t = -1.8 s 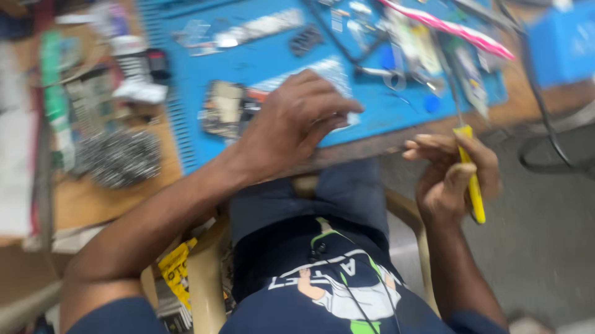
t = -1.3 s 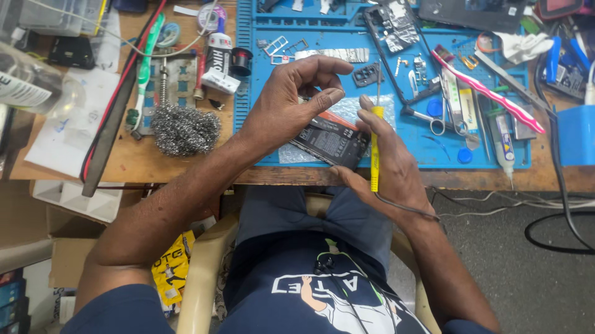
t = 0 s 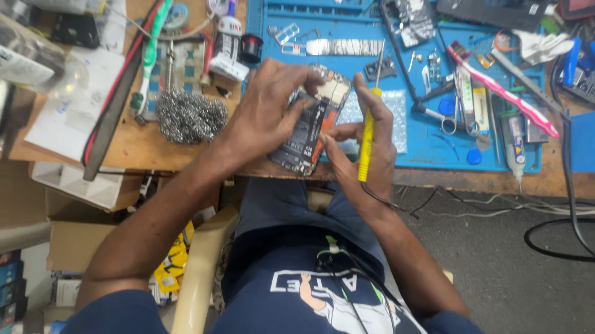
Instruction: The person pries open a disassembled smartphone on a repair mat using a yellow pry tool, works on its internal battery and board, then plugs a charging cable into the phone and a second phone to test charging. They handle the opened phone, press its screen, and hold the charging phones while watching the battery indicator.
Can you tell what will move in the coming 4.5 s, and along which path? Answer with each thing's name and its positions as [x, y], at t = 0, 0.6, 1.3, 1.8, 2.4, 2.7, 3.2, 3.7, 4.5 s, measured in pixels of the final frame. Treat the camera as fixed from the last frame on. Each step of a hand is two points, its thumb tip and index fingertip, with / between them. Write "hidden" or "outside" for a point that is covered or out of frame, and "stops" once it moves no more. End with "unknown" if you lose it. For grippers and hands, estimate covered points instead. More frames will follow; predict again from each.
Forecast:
opened smartphone: [310, 121] [313, 117] [315, 118] [323, 122] [323, 122] [323, 122] [323, 122] [320, 123] [317, 105]
yellow soldering iron: [369, 128] [393, 124] [384, 129] [401, 117] [412, 130] [406, 134] [415, 129] [402, 105] [360, 73]
left hand: [310, 102]/[322, 81] [328, 100]/[333, 88] [315, 109]/[324, 91] [338, 144]/[343, 112] [343, 144]/[333, 117] [341, 148]/[330, 123] [339, 148]/[336, 123] [321, 114]/[329, 104] [306, 116]/[325, 98]
right hand: [323, 140]/[360, 91] [343, 135]/[387, 82] [332, 154]/[370, 96] [343, 137]/[391, 77] [357, 153]/[410, 88] [352, 141]/[398, 86] [361, 139]/[404, 80] [350, 120]/[388, 56] [335, 94]/[337, 38]

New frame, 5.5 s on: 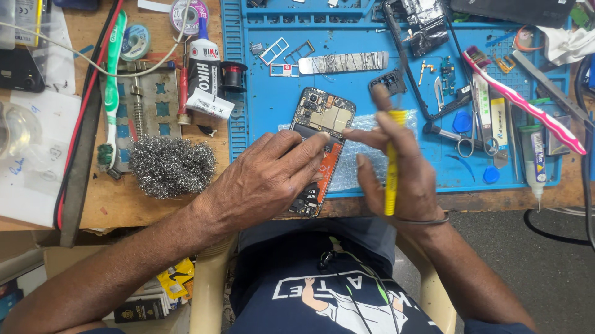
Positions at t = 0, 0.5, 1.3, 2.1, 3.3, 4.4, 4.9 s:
yellow soldering iron: [392, 158] [406, 155] [408, 151] [433, 168] [423, 171] [421, 172] [426, 167]
left hand: [303, 173]/[315, 151] [307, 172]/[310, 159] [307, 173]/[309, 155] [312, 165]/[310, 154] [306, 160]/[311, 151] [302, 159]/[308, 151] [297, 159]/[309, 148]
right hand: [360, 157]/[379, 116] [369, 153]/[393, 114] [367, 153]/[392, 108] [398, 152]/[400, 138] [382, 155]/[384, 144] [380, 157]/[383, 146] [385, 150]/[387, 139]

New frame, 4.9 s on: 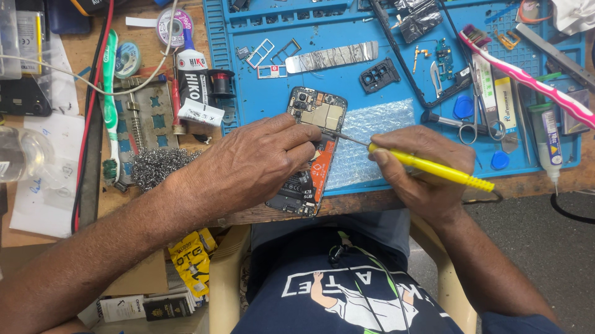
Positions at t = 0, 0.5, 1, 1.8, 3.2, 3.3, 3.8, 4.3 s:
yellow soldering iron: [416, 163] [424, 162] [352, 189] [396, 209] [444, 217] [445, 217] [446, 214] [448, 210]
left hand: [288, 161]/[300, 149] [296, 163]/[306, 152] [292, 177]/[296, 170] [310, 214]/[317, 210] [328, 186]/[336, 162] [327, 186]/[335, 161] [327, 184]/[333, 161] [318, 170]/[325, 151]
right hand: [374, 148]/[375, 137] [385, 147]/[385, 136] [331, 195]/[322, 171] [361, 204]/[369, 192] [403, 203]/[425, 191] [404, 203]/[424, 191] [405, 200]/[426, 188] [407, 196]/[427, 183]

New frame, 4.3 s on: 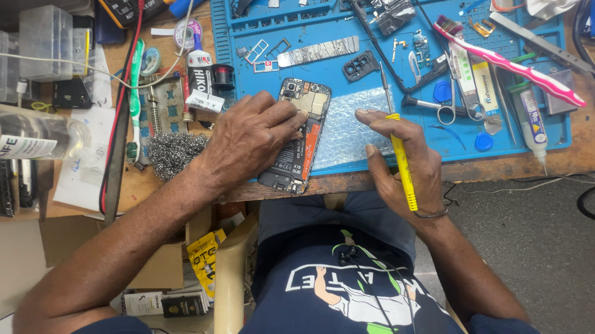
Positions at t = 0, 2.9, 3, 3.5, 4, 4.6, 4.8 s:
opened smartphone: [295, 136] [303, 128] stops
left hand: [293, 132]/[299, 114] [278, 157]/[259, 113] [273, 162]/[258, 118] [270, 210]/[275, 180] [275, 231]/[290, 200] [273, 226]/[284, 188] [273, 226]/[283, 186]
right hand: [366, 145]/[375, 124] [512, 248]/[524, 241] [449, 245]/[455, 235] [313, 209]/[303, 184] [308, 205]/[296, 182] [324, 199]/[301, 178] [326, 199]/[301, 177]

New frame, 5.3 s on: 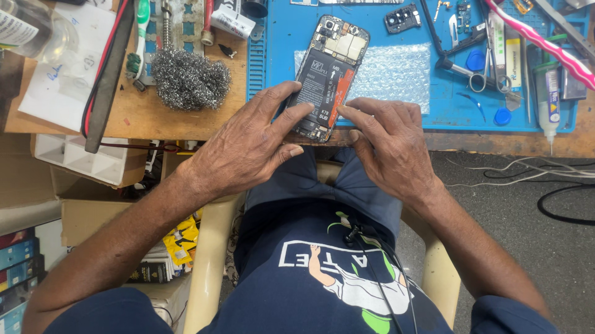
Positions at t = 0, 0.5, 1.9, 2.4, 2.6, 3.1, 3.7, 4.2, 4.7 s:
opened smartphone: [327, 79] [328, 78] [350, 96] [350, 100] [351, 103] [354, 107] [355, 108] [361, 113] [364, 104]
left hand: [302, 153]/[311, 102] [324, 89]/[311, 45] [357, 105]/[343, 62] [357, 108]/[345, 65] [359, 111]/[347, 65] [359, 117]/[344, 71] [360, 117]/[344, 73] [367, 108]/[351, 78] [368, 97]/[353, 61]
right hand: [353, 136]/[343, 106] [355, 137]/[359, 95] [375, 118]/[370, 101] [392, 101]/[381, 85] [401, 77]/[387, 66] [381, 85]/[381, 70] [381, 82]/[380, 71] [390, 83]/[384, 76] [380, 112]/[419, 61]

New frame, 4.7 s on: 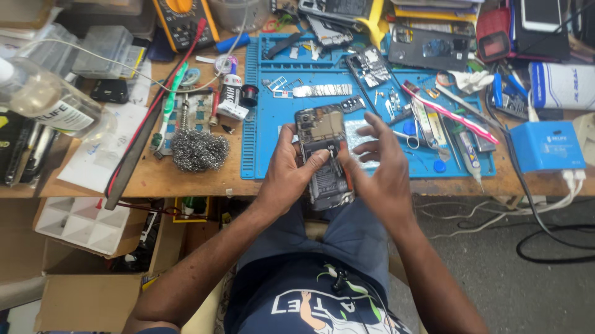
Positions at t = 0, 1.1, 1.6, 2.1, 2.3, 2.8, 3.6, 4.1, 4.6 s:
opened smartphone: [324, 156] [328, 135] [274, 156] [288, 174] [311, 170] [327, 135] [321, 130] [347, 131] [342, 133]
white charging cable: hidden [514, 239] [514, 239] [489, 275] [474, 280] [494, 333] [593, 288] [508, 233] [502, 232]
left hand: [326, 151]/[313, 128] [330, 157]/[324, 141] [264, 167]/[266, 154] [290, 170]/[293, 152] [316, 169]/[318, 148] [336, 159]/[340, 132] [324, 157]/[326, 132] [351, 142]/[355, 135] [347, 142]/[348, 133]
right hand: [334, 160]/[356, 125] [365, 182]/[379, 164] [464, 242]/[477, 230] [421, 313]/[424, 314] outside outside [420, 276]/[428, 267] [406, 185]/[408, 178] [385, 172]/[388, 166]

